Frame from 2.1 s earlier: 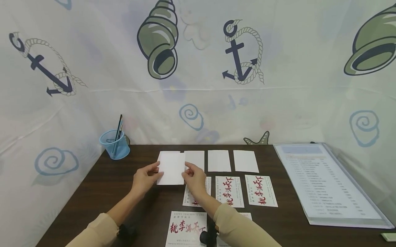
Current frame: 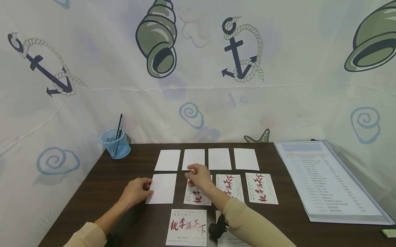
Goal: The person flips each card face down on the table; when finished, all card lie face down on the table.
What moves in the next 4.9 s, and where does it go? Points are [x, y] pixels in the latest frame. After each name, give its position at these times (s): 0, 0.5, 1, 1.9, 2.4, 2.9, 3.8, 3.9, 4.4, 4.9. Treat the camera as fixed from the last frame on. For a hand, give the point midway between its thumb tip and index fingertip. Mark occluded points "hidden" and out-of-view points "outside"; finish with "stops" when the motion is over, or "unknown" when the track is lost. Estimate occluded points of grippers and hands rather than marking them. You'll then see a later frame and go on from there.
white card with red calligraphy: [198, 191] [198, 191] [198, 191] [198, 188] [199, 188] [199, 182] [196, 157] [195, 157] [193, 162] [194, 172]
left hand: [148, 186] [179, 180] [185, 181] [185, 181] [184, 181] [184, 172] [184, 155] [185, 154] [182, 154] [179, 170]
right hand: [182, 171] [202, 176] [204, 179] [205, 177] [204, 174] [204, 170] [188, 169] [188, 169] [197, 162] [200, 171]

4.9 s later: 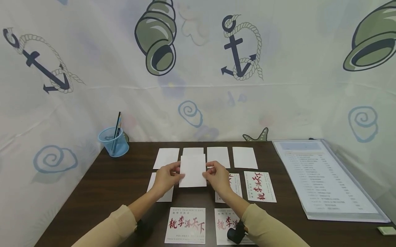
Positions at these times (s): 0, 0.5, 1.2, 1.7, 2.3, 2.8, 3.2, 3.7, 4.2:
white card with red calligraphy: [193, 171] [190, 186] stops
white card with red calligraphy: [229, 187] [229, 187] [229, 187] [229, 187] [229, 187] [229, 188] [229, 187] [229, 186] [224, 175]
left hand: [178, 169] [176, 182] [176, 185] [176, 185] [207, 178] [213, 180] [213, 181] [213, 179] [208, 163]
right hand: [199, 169] [197, 185] [197, 185] [198, 181] [229, 175] [232, 177] [233, 177] [233, 171] [231, 165]

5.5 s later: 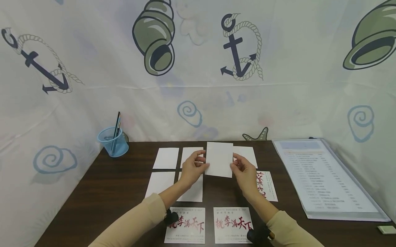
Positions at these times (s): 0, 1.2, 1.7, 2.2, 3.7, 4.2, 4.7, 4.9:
white card with red calligraphy: [219, 160] [221, 186] stops
left hand: [202, 157] [205, 185] [205, 186] [205, 185] [244, 177] [243, 177] [242, 171] [240, 167]
right hand: [226, 159] [226, 183] [226, 184] [226, 183] [264, 174] [266, 172] [264, 168] [261, 166]

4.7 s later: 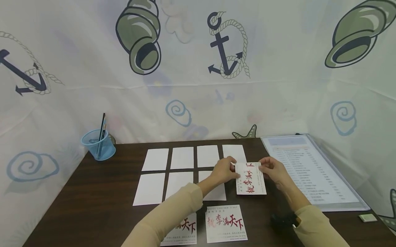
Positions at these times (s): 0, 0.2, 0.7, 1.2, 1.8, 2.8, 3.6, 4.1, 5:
white card with red calligraphy: [250, 178] [249, 177] [240, 165] [231, 151] [235, 156] [242, 178] [244, 182] stops
left hand: [233, 169] [230, 165] [222, 157] [221, 150] [218, 149] [226, 182] [226, 187] stops
right hand: [254, 165] [250, 164] [242, 160] [228, 164] [242, 156] [247, 175] [249, 180] stops

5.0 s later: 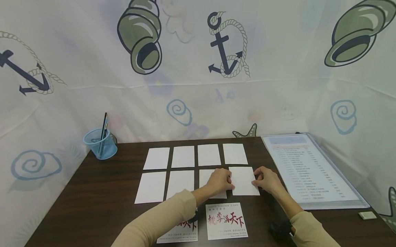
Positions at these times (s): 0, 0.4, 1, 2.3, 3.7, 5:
white card with red calligraphy: [180, 225] [180, 225] [180, 225] [179, 223] [182, 209] [195, 172]
left hand: [226, 186] [226, 185] [211, 173] [162, 216] [167, 195] [179, 167]
right hand: [249, 179] [249, 178] [245, 170] [188, 212] [193, 194] [182, 184]

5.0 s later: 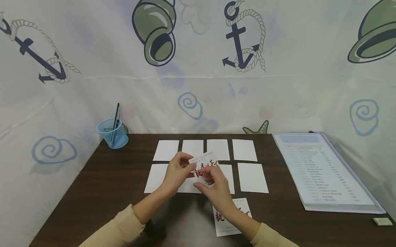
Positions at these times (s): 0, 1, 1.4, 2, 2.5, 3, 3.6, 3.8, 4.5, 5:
white card with red calligraphy: [205, 167] [193, 168] [189, 177] [181, 204] [179, 215] stops
left hand: [189, 161] [171, 165] [169, 173] [162, 197] [160, 208] [159, 209] [166, 200] [187, 198] [212, 208] [213, 210]
right hand: [192, 178] [204, 169] [200, 177] [193, 201] [191, 212] [191, 215] [204, 197] [220, 190] [238, 202] [240, 202]

